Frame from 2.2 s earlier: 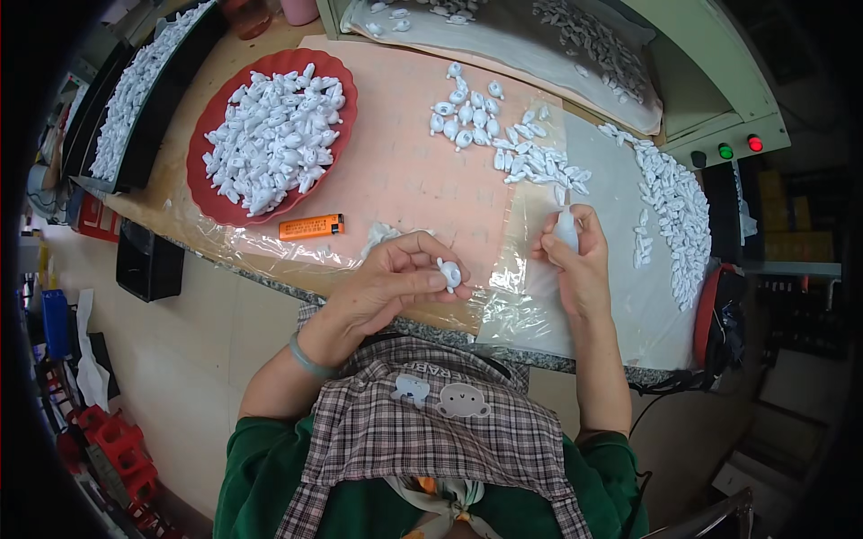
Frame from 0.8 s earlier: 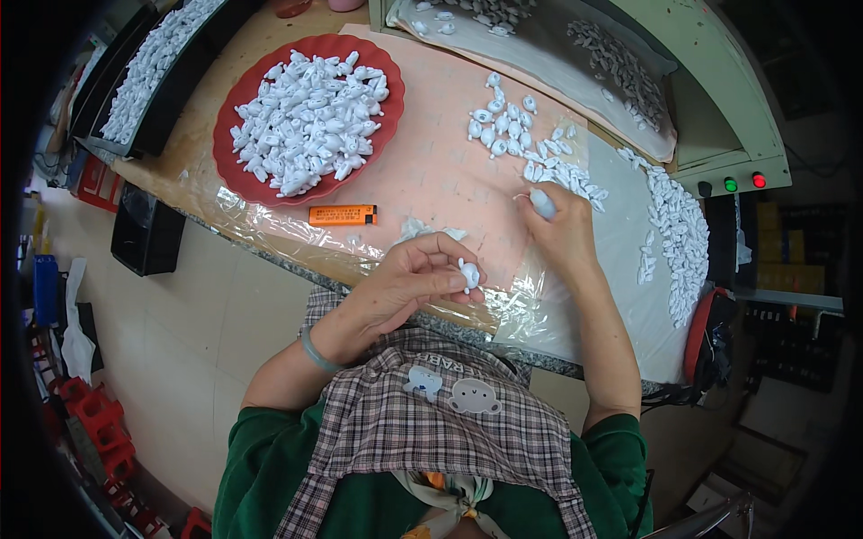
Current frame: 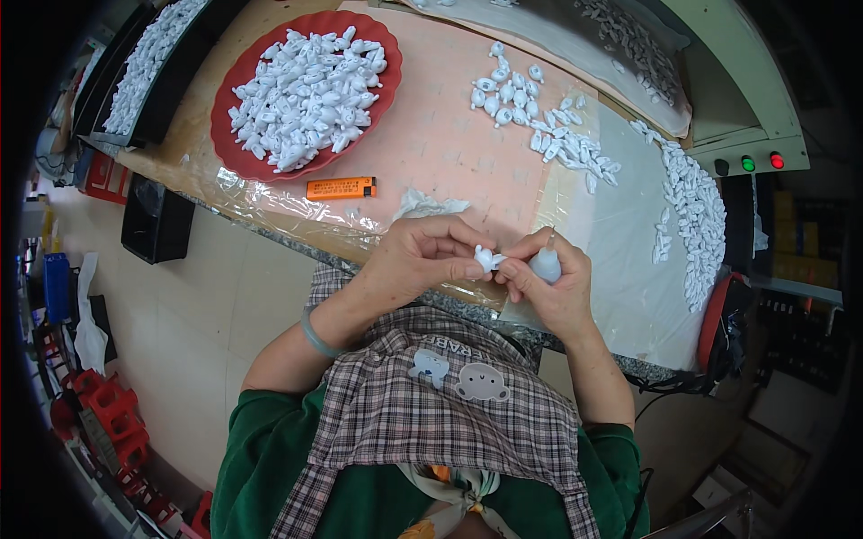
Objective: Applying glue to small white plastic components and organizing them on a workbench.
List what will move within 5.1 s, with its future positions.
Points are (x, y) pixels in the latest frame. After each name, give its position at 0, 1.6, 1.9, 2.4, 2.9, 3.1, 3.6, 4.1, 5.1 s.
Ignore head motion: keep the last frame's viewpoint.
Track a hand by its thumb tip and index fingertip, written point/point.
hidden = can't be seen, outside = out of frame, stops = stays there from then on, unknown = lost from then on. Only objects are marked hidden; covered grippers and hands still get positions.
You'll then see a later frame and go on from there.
translucent glue bottle: (546, 263) (535, 280) (543, 265) (563, 265) (555, 270) (564, 267) (588, 254) (601, 267) (590, 277)
rounded white plastic piece: (484, 259) (478, 272) (463, 248) hidden hidden hidden hidden hidden hidden
elongated white plastic piece: (498, 260) (490, 275) (482, 251) hidden hidden hidden hidden hidden hidden
rounded white plastic piece: (503, 117) (503, 117) (503, 117) (503, 117) (510, 121) (513, 123) (499, 217) (502, 244) (503, 251)
left hand: (478, 271)/(489, 247) (472, 284)/(484, 260) (456, 257)/(466, 233) (389, 114)/(404, 83) (500, 124)/(509, 115) (507, 131)/(517, 123) (496, 225)/(515, 201) (490, 246)/(510, 227) (491, 252)/(511, 235)
right hand: (505, 262)/(509, 257) (493, 279)/(499, 273) (504, 263)/(512, 241) (531, 256)/(534, 244) (522, 262)/(527, 251) (531, 261)/(539, 242) (576, 262)/(585, 230) (614, 272)/(621, 224) (602, 284)/(609, 241)

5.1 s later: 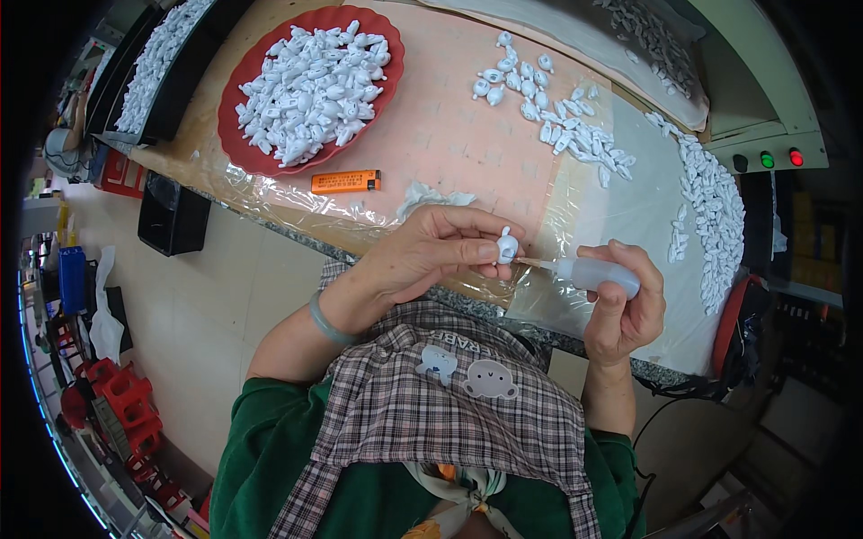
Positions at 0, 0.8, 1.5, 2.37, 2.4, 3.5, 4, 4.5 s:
translucent glue bottle: (596, 276) (595, 282) (614, 238) (589, 151) (587, 150) (534, 254) (526, 259) (507, 257)
rounded white plastic piece: (507, 247) (501, 249) (490, 234) (483, 238) (483, 238) (459, 244) (459, 258) (423, 273)
elongated white plastic piece: hidden hidden hidden hidden hidden (480, 247) (476, 262) (450, 265)
left hand: (493, 248)/(516, 231) (495, 248)/(506, 239) (486, 235)/(494, 226) (475, 240)/(484, 225) (477, 240)/(484, 225) (451, 254)/(468, 228) (452, 270)/(461, 249) (424, 290)/(428, 271)
right hand: (609, 284)/(618, 238) (599, 296)/(620, 252) (607, 238)/(627, 213) (574, 150)/(585, 137) (573, 150)/(584, 137) (492, 247)/(496, 242) (483, 255)/(492, 253) (464, 258)/(471, 255)

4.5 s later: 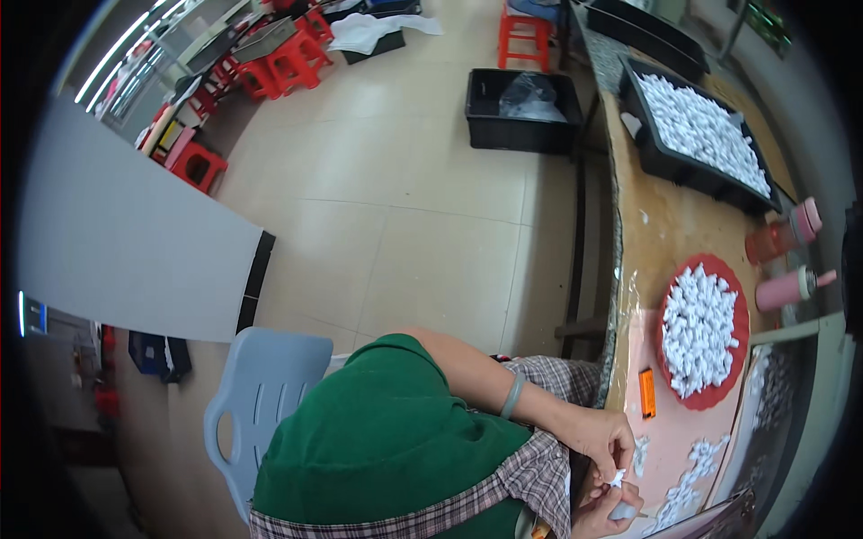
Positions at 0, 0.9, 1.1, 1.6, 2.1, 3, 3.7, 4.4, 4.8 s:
translucent glue bottle: (623, 511) (623, 501) (622, 500) (607, 510) (588, 525) (602, 536) (598, 532) (617, 538) outside
rounded white plastic piece: (618, 478) (612, 468) (612, 468) (604, 475) (596, 488) hidden hidden hidden hidden
elongated white plastic piece: (616, 485) (615, 474) (614, 472) (603, 483) (595, 495) hidden hidden hidden hidden
rounded white plastic piece: (697, 454) (697, 454) (697, 454) (697, 454) (697, 454) (697, 454) (672, 474) (643, 494) (633, 505)
left hand: (607, 483)/(615, 478) (602, 474)/(611, 466) (602, 473)/(611, 465) (596, 479)/(609, 477) (587, 488)/(605, 488) (702, 408)/(722, 411) (694, 439)/(700, 443) (635, 496)/(645, 496) (629, 505)/(634, 507)
right hand: (617, 487)/(615, 488) (616, 468)/(616, 467) (616, 472)/(618, 470) (604, 484)/(604, 492) (588, 494)/(601, 500) (605, 513)/(617, 514) (600, 511)/(612, 513) (619, 538)/(629, 534) outside

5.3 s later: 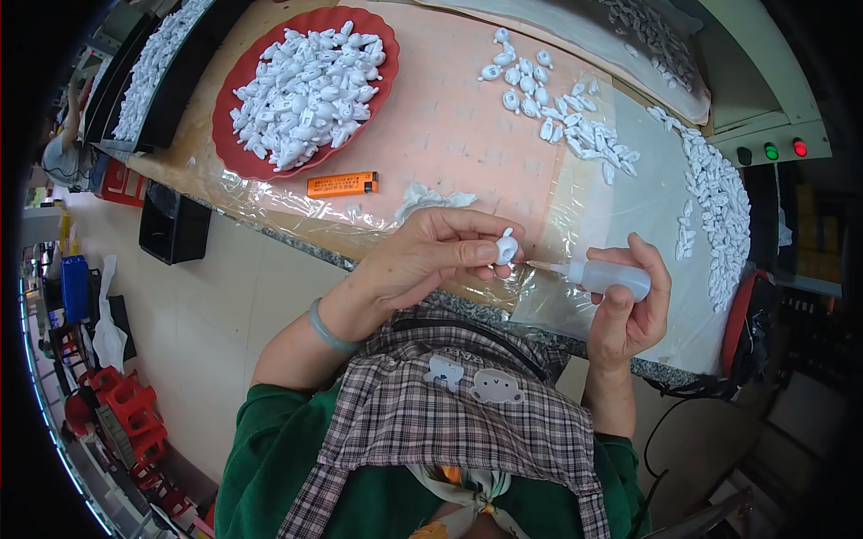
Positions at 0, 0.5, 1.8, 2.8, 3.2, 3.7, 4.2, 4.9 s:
translucent glue bottle: (610, 279) (601, 281) (598, 287) (592, 286) (615, 239) (601, 178) (553, 146) (576, 250)
rounded white plastic piece: (506, 248) (507, 250) (506, 262) (498, 246) (492, 239) (491, 237) (488, 240) (501, 243)
left hand: (492, 249)/(515, 229) (492, 250)/(516, 232) (497, 258)/(510, 245) (492, 247)/(499, 236) (484, 241)/(491, 229) (483, 239)/(493, 226) (482, 242)/(493, 233) (494, 250)/(507, 230)
right hand: (618, 286)/(634, 235) (609, 293)/(625, 241) (604, 301)/(621, 254) (589, 303)/(611, 261) (599, 243)/(620, 215) (576, 176)/(583, 164) (544, 146)/(551, 131) (537, 252)/(538, 241)

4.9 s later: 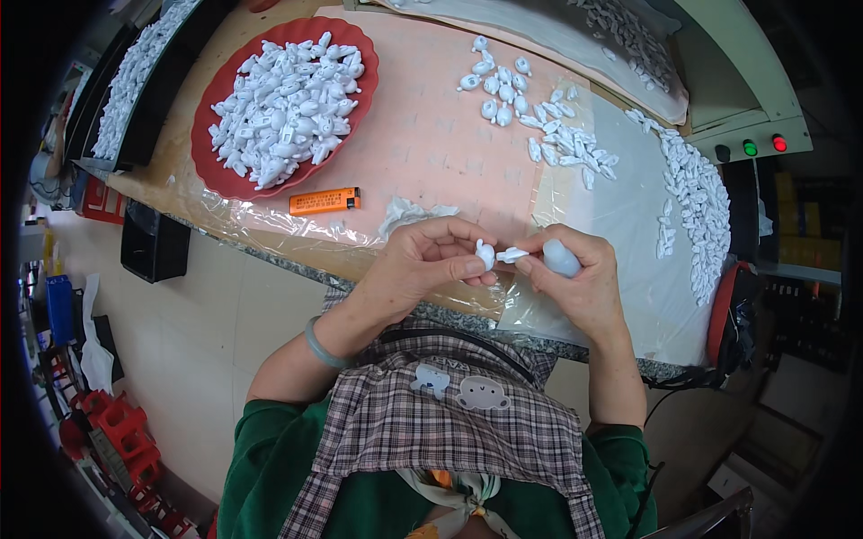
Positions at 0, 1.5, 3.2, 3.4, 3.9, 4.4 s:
translucent glue bottle: (560, 257) (539, 271) (567, 276) (565, 279) (568, 281) (576, 271)
rounded white plastic piece: (485, 255) (486, 274) hidden hidden hidden hidden
elongated white plastic piece: (511, 255) (499, 278) hidden hidden hidden hidden
rounded white plastic piece: (489, 109) (489, 109) (489, 109) (489, 109) (493, 113) (496, 184)
left hand: (479, 262)/(491, 241) (483, 291)/(490, 265) (417, 118)/(427, 91) (473, 115)/(482, 98) (483, 113)/(493, 107) (493, 196)/(508, 175)
right hand: (521, 261)/(522, 251) (502, 280)/(506, 278) (532, 272)/(537, 264) (530, 277)/(536, 264) (535, 276)/(539, 268) (566, 272)/(574, 247)

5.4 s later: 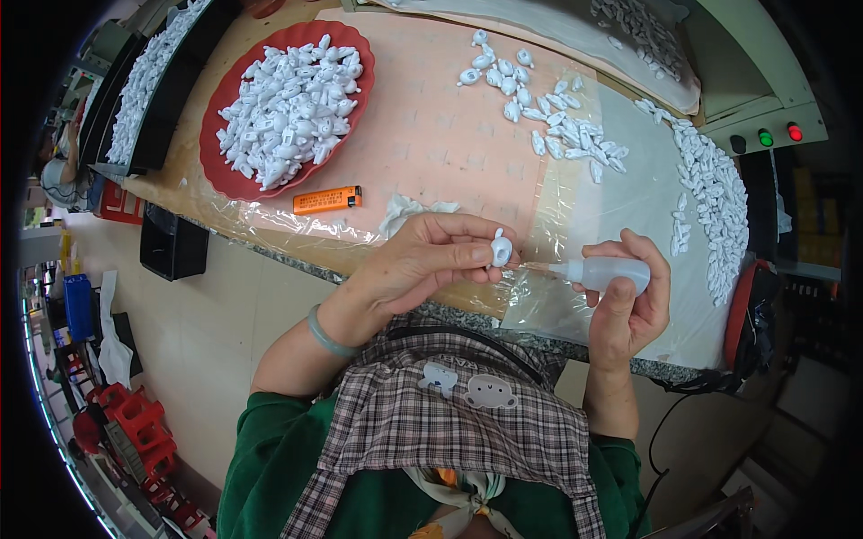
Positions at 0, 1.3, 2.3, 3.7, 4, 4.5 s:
translucent glue bottle: (608, 274) (597, 280) (592, 288) (615, 197) (600, 241) (566, 275)
rounded white plastic piece: (502, 249) (502, 267) (494, 253) (487, 248) (497, 253) (502, 270)
elongated white plastic piece: hidden hidden hidden (588, 185) (555, 240) (519, 276)
left hand: (486, 248)/(508, 233) (490, 265)/(510, 251) (488, 253)/(496, 239) (479, 250)/(486, 238) (493, 256)/(502, 239) (498, 277)/(507, 258)
right hand: (623, 281)/(627, 231) (608, 289)/(616, 248) (594, 302)/(612, 262) (595, 193)/(590, 178) (565, 237)/(556, 234) (526, 275)/(528, 267)

